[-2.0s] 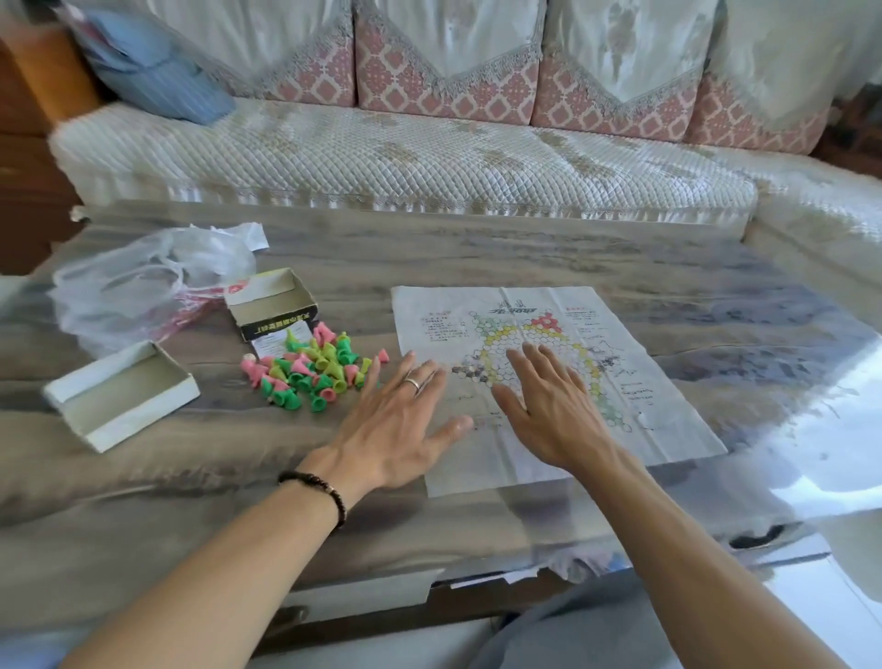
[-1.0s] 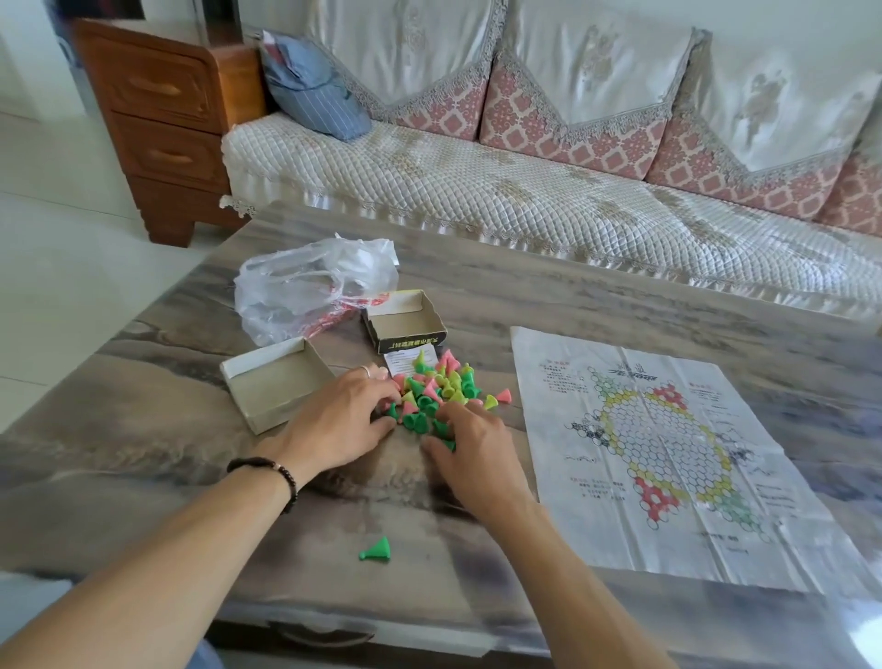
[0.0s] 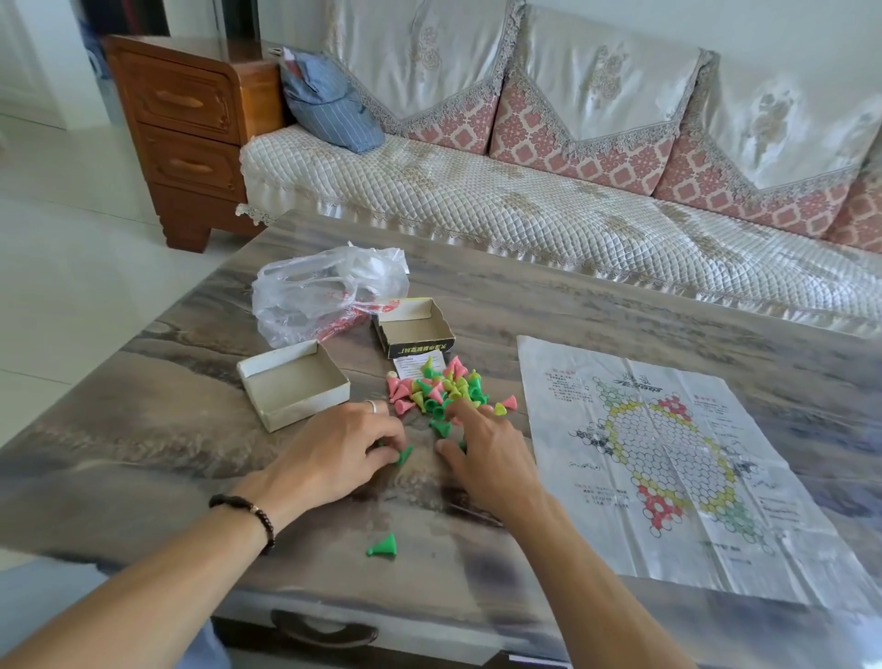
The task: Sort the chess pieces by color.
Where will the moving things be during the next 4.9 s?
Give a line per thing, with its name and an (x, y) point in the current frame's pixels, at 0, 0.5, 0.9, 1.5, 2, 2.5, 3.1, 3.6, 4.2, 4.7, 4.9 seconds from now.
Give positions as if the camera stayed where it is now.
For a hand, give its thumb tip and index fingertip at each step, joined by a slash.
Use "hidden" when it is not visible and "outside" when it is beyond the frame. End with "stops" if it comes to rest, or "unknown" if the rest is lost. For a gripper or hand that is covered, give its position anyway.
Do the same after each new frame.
bunch of dark green cone pieces: (440, 430) (428, 492) (395, 545) (227, 473) (220, 469) (237, 462) (237, 462) (237, 462) (237, 462) (237, 462) (234, 469)
left hand: (401, 447)/(403, 446) (381, 500)/(382, 496) (379, 564)/(391, 502) (220, 479)/(232, 449) (215, 475)/(227, 429) (296, 448)/(297, 402) (426, 401)/(441, 384) (433, 405)/(448, 399) (390, 426)/(398, 420) (261, 494)/(265, 484) (248, 492)/(248, 480)
right hand: (441, 433)/(447, 408) (427, 487)/(430, 473) (397, 564)/(406, 509) (230, 475)/(245, 453) (233, 488)/(252, 430) (333, 444)/(336, 412) (444, 425)/(444, 411) (438, 423)/(445, 408) (449, 424)/(445, 425) (308, 458)/(297, 463) (277, 477)/(272, 476)

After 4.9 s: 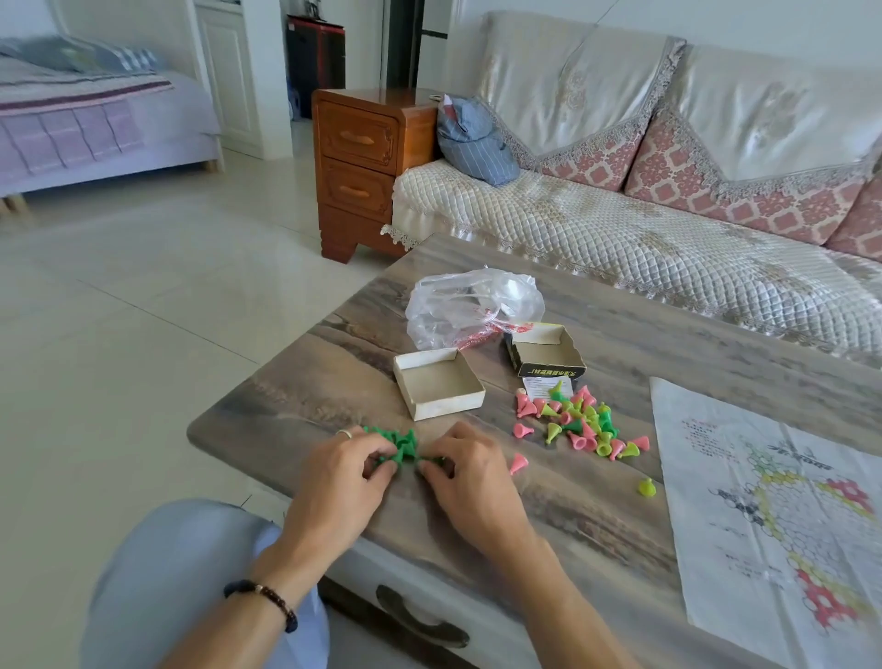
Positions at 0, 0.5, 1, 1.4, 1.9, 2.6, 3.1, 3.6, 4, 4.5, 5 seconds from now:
bunch of dark green cone pieces: (395, 443) (401, 450) (384, 441) (384, 441) (384, 441) (384, 441) (384, 441) (384, 441) (404, 453) (428, 460) (428, 460)
left hand: (396, 467)/(398, 456) (394, 473)/(395, 445) (476, 448)/(466, 426) (565, 412)/(572, 398) (567, 415)/(573, 397) (559, 390)/(575, 395) (487, 421)/(500, 418) (367, 471)/(378, 467) (382, 478)/(382, 469) (403, 455)/(402, 451) (569, 409)/(578, 407)
right hand: (422, 460)/(418, 458) (418, 461)/(417, 426) (508, 454)/(510, 423) (636, 438)/(634, 423) (612, 428)/(594, 413) (650, 433)/(635, 428) (562, 422)/(552, 422) (453, 461)/(441, 460) (433, 470)/(430, 451) (460, 456)/(461, 425) (655, 448)/(647, 435)

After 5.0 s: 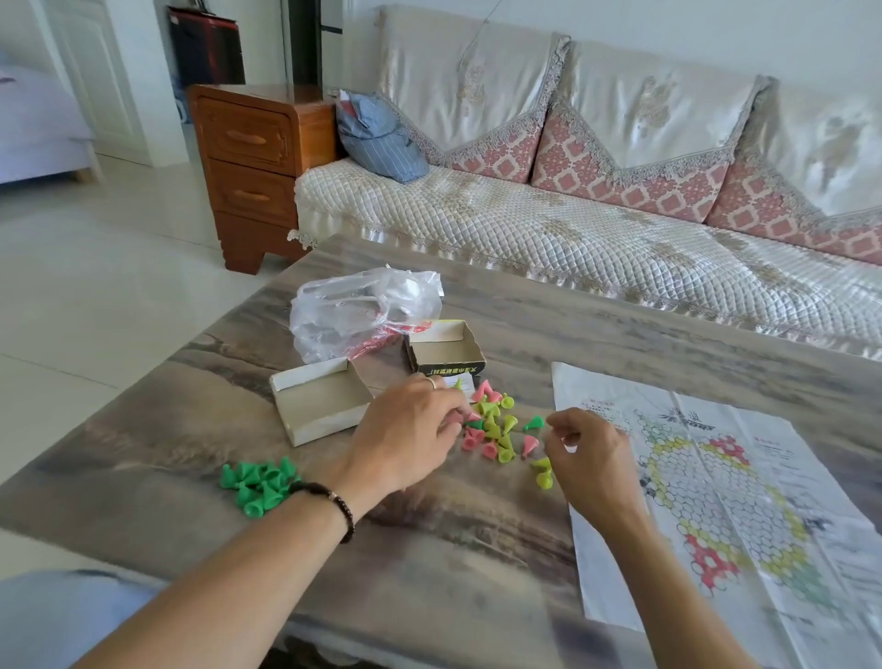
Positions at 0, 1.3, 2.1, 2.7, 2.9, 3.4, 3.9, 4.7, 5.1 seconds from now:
bunch of lime green cone pieces: hidden hidden (536, 473) (536, 473) (536, 473) (546, 464) (518, 459) (522, 483) (489, 530)
dark green cone piece: (533, 423) (508, 410) (338, 499) hidden hidden hidden hidden hidden hidden
left hand: (459, 410)/(470, 406) (441, 389)/(452, 389) (304, 462)/(335, 463) (325, 441)/(358, 428) (384, 444)/(404, 421) (461, 433)/(473, 408) (433, 415)/(453, 384) (465, 446)/(472, 437) (474, 525)/(484, 506)
right hand: (552, 436)/(545, 424) (520, 416)/(503, 405) (345, 500)/(336, 479) (347, 496)/(353, 458) (407, 483)/(408, 450) (540, 467)/(549, 445) (508, 462)/(508, 439) (519, 486)/(515, 472) (501, 544)/(497, 526)

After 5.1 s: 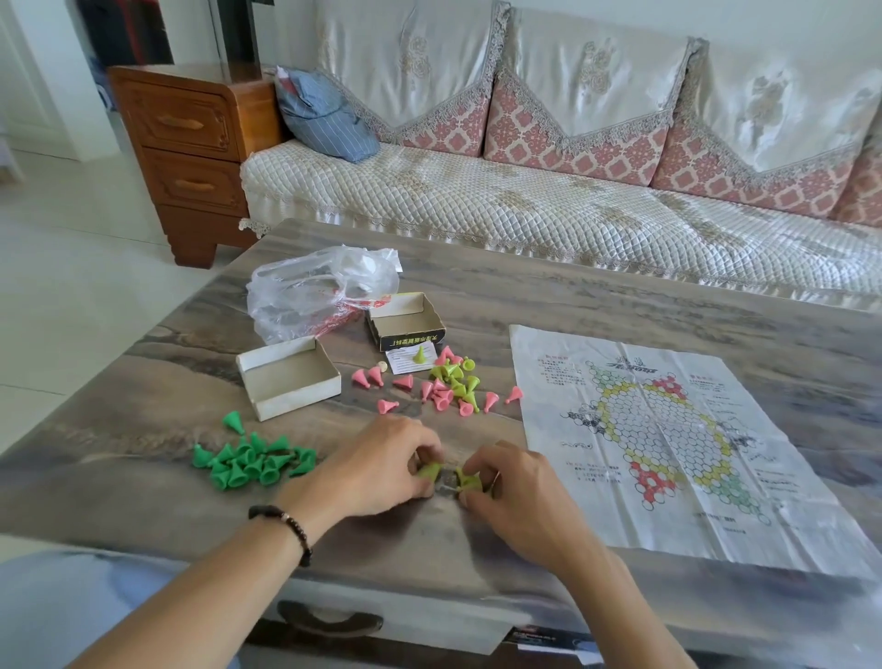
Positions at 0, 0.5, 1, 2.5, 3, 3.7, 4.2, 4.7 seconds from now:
bunch of lime green cone pieces: (453, 477) (450, 492) (442, 496) (447, 495) stops
left hand: (439, 475)/(448, 458) (442, 508)/(457, 463) (440, 516)/(451, 461) (430, 363)/(446, 368) (429, 363)/(443, 366) (426, 460)/(441, 465) (432, 504)/(459, 460) (433, 426)/(445, 381)
right hand: (466, 489)/(461, 473) (452, 502)/(454, 472) (457, 476)/(462, 463) (469, 389)/(463, 380) (479, 376)/(467, 379) (479, 479)/(475, 482) (483, 495)/(458, 478) (483, 417)/(477, 410)

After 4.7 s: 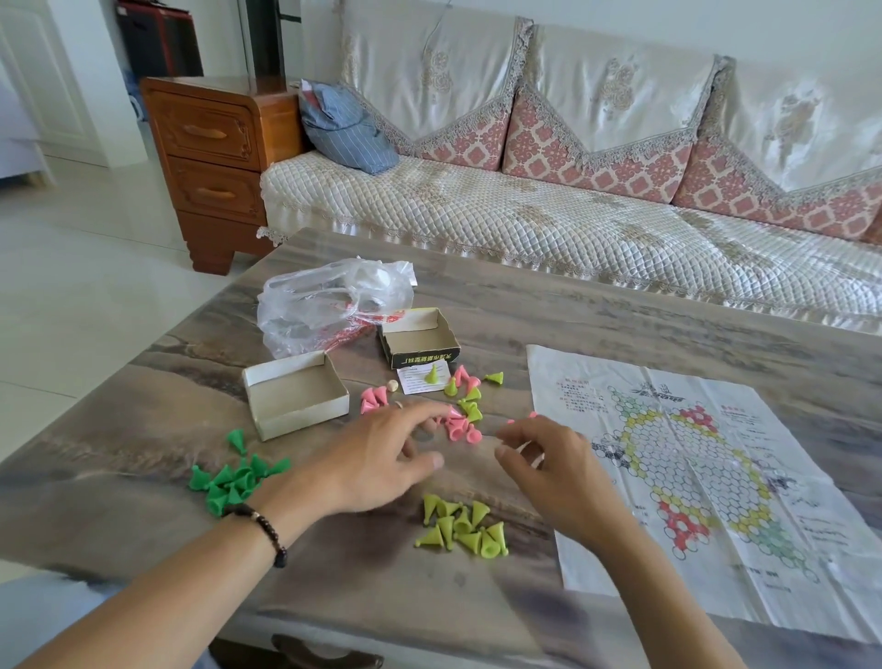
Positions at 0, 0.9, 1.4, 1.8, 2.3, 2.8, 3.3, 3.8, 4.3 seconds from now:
lime green cone piece: (495, 378) (495, 378) (495, 378) (495, 378) (495, 378) (495, 378) (495, 378) (493, 381) (504, 485)
lime green cone piece: hidden (471, 390) (471, 390) (471, 390) (471, 390) (471, 390) (456, 415) (438, 446) (415, 484)
left hand: (446, 454)/(460, 405) (455, 391)/(465, 381) (454, 382)/(461, 378) (457, 469)/(461, 465) (471, 476)/(465, 488) (468, 436)/(472, 436) (478, 388)/(486, 385) (475, 401)/(472, 400) (419, 500)/(436, 472)
right hand: (499, 446)/(492, 437) (499, 409)/(479, 404) (505, 405)/(479, 403) (518, 505)/(505, 499) (526, 508)/(494, 502) (519, 452)/(504, 447) (511, 382)/(502, 361) (503, 385)/(496, 379) (516, 487)/(503, 484)

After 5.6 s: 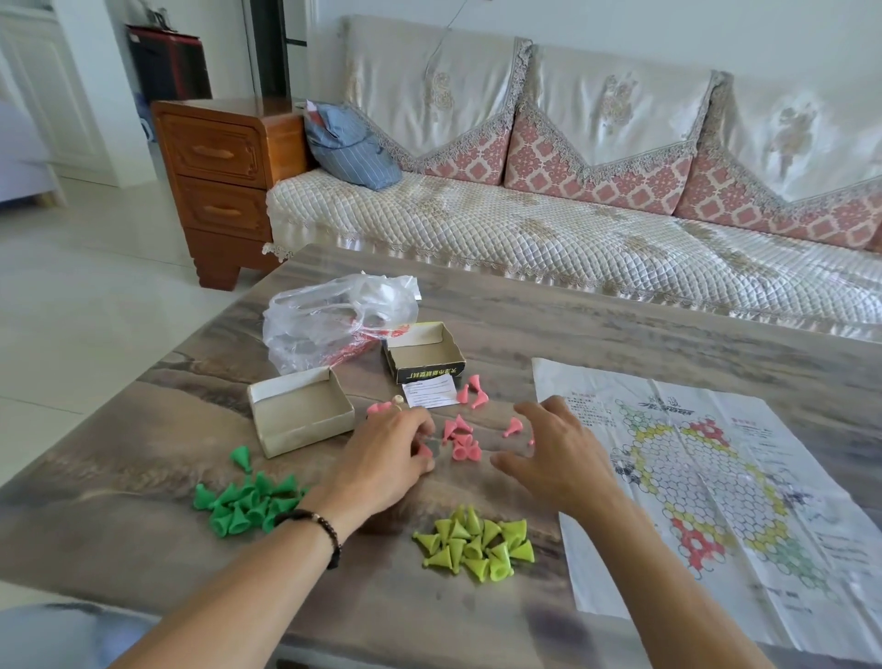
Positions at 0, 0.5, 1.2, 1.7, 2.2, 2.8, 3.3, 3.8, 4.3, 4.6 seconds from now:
bunch of dark green cone pieces: (249, 503) (249, 503) (249, 503) (249, 503) (249, 503) (249, 503) (259, 503) (247, 489) (298, 475) (296, 473)
left hand: (438, 457)/(434, 432) (424, 463)/(397, 407) (461, 450)/(455, 406) (470, 461)/(459, 416) (445, 450)/(435, 389) (254, 548)/(264, 440) (260, 496)/(277, 459) (247, 488)/(266, 462) (252, 463)/(216, 485) (243, 461)/(206, 496)
right hand: (492, 450)/(513, 405) (454, 445)/(471, 421) (485, 410)/(480, 419) (487, 400)/(499, 429) (477, 416)/(480, 395) (284, 525)/(307, 455) (248, 528)/(275, 455) (263, 493)/(276, 483) (303, 472)/(316, 484) (304, 465)/(312, 485)

